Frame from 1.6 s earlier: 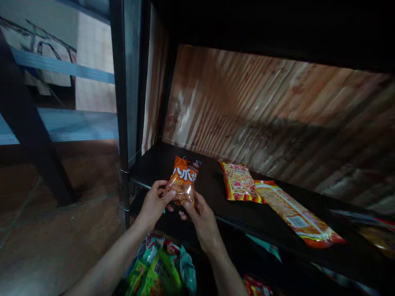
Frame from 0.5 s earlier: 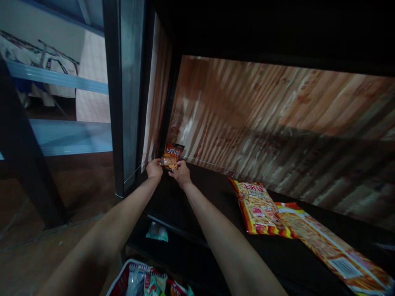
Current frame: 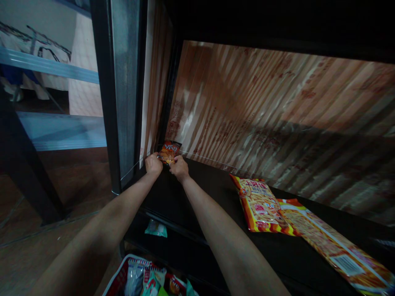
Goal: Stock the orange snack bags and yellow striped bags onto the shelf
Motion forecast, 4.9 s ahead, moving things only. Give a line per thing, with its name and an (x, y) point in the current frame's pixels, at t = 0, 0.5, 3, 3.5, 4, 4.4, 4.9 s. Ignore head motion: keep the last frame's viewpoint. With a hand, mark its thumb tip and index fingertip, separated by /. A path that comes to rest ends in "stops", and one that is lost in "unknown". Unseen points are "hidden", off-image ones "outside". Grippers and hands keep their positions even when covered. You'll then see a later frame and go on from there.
left hand: (157, 161)/(160, 155) (155, 161)/(158, 157) outside/(151, 291) outside outside outside unknown

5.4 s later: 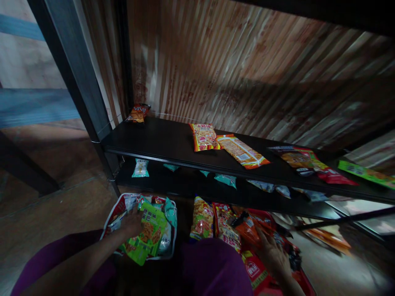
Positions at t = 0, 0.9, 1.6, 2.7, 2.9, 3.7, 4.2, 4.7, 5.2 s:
orange snack bag: (248, 230) (148, 187) (147, 190) (134, 200) (121, 219) (144, 206) (147, 206) (156, 203) (153, 211)
left hand: (141, 225)/(143, 215) (149, 192)/(150, 182) (144, 194)/(152, 192) (122, 182)/(121, 183) (125, 188)/(124, 189) (142, 180)/(143, 182) (146, 179)/(148, 184) (150, 202)/(154, 200) (149, 212)/(152, 207)
right hand: (256, 243)/(255, 228) (145, 203)/(156, 179) (153, 188)/(158, 176) (143, 214)/(144, 214) (148, 221)/(148, 218) (149, 197)/(151, 195) (158, 185)/(158, 187) (165, 183)/(164, 186) (164, 185)/(165, 184)

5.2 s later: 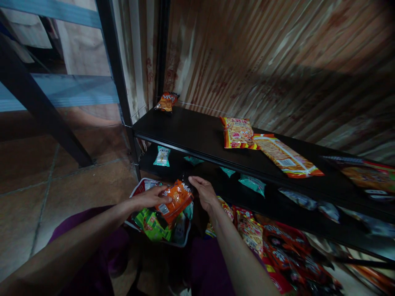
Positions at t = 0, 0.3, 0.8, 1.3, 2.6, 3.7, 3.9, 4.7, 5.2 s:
orange snack bag: (176, 201) (180, 196) (178, 195) (176, 191) (170, 179) (171, 178) (171, 178) stops
left hand: (173, 201)/(175, 196) (171, 203)/(171, 200) (168, 200)/(169, 197) (167, 199)/(172, 196) (167, 191)/(169, 188) (168, 191)/(166, 187) (167, 190)/(166, 185) (166, 188)/(162, 178) (166, 189)/(166, 176)
right hand: (189, 177)/(189, 177) (195, 174)/(198, 176) (195, 174)/(197, 174) (193, 176)/(196, 178) (175, 195)/(175, 189) (175, 197)/(174, 191) (175, 197)/(173, 190) (175, 196)/(173, 189) (175, 195)/(176, 181)

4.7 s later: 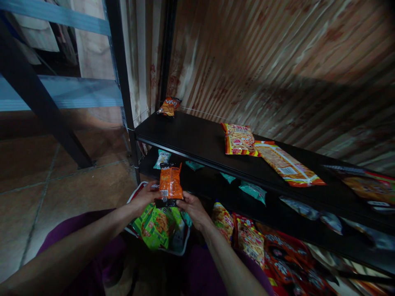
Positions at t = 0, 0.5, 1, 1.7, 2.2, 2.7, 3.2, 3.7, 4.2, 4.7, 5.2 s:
orange snack bag: (170, 183) (168, 183) (169, 185) (167, 193) (162, 196) (159, 200) (160, 202) (158, 196) (162, 191) (166, 187) (166, 187)
left hand: (165, 192)/(162, 182) (166, 194)/(167, 181) (167, 193)/(167, 182) (153, 167)/(157, 172) (154, 173)/(155, 172) (155, 176)/(154, 177) (153, 176)/(154, 173) (155, 168)/(151, 168) (155, 169)/(152, 172) stops
right hand: (175, 202)/(172, 194) (175, 200)/(176, 186) (166, 207)/(169, 188) (173, 201)/(169, 196) (166, 207)/(166, 202) (166, 209)/(164, 204) (168, 207)/(168, 201) (171, 202)/(170, 198) (175, 201)/(176, 200) (177, 197)/(180, 197) (170, 204)/(179, 208)

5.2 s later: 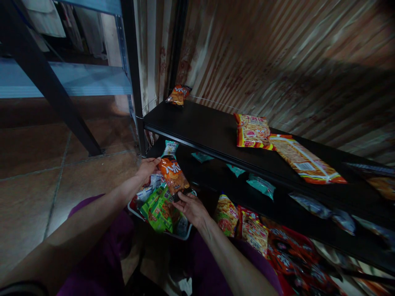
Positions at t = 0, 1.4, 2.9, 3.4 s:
orange snack bag: (173, 176) (172, 174) (164, 172) (171, 180)
left hand: (163, 158)/(161, 162) (167, 162)/(164, 161) (163, 162)/(163, 157) (169, 164)/(172, 162)
right hand: (178, 193)/(187, 197) (179, 191)/(185, 194) (179, 189)/(179, 183) (176, 188)/(175, 181)

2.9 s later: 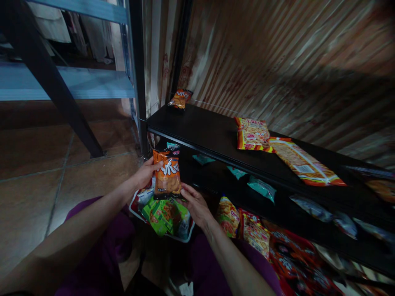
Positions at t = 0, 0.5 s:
orange snack bag: (167, 173) (174, 181)
left hand: (166, 164)/(166, 159) (172, 165)/(174, 164)

